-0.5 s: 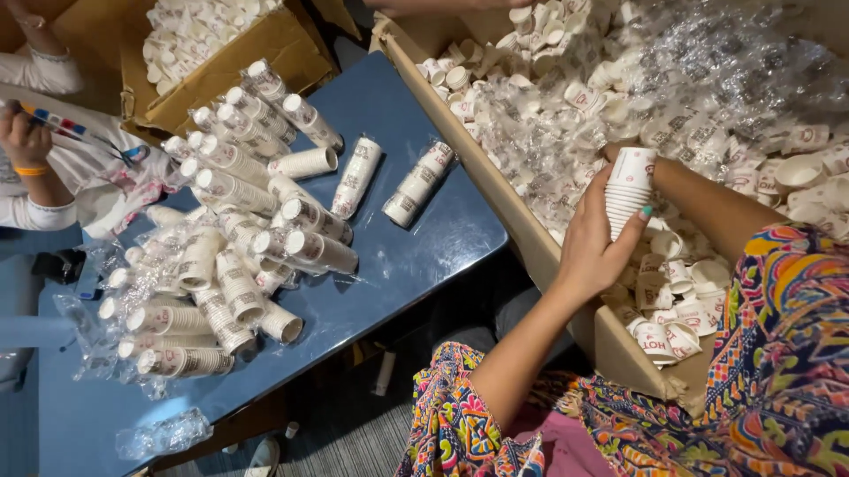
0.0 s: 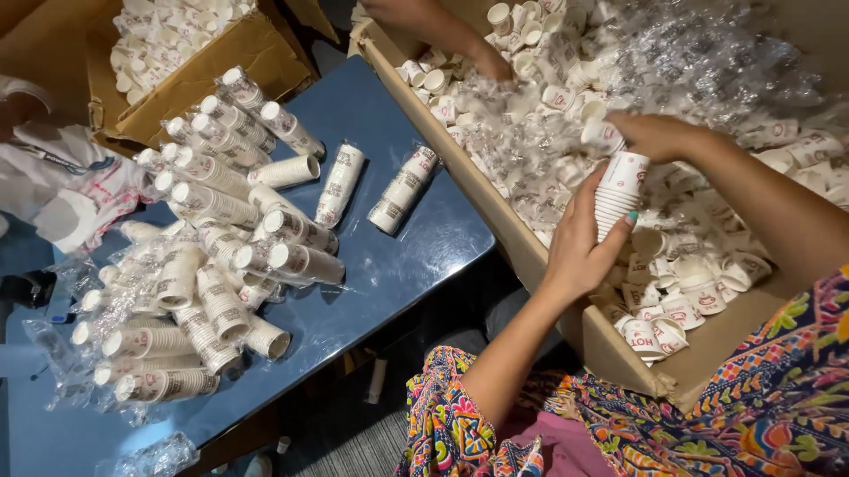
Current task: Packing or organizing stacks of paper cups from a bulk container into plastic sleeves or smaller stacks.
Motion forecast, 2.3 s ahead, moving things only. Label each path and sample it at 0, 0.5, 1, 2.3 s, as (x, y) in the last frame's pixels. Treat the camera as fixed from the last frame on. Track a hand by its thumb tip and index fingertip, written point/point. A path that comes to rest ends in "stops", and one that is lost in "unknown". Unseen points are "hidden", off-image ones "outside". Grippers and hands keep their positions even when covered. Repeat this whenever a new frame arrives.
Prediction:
short stack of white paper cups: (601, 134) (652, 127) (621, 161) (632, 171)
right hand: (608, 159)/(613, 116) (658, 134)/(653, 93) (639, 130)/(610, 140) (671, 149)/(663, 105)

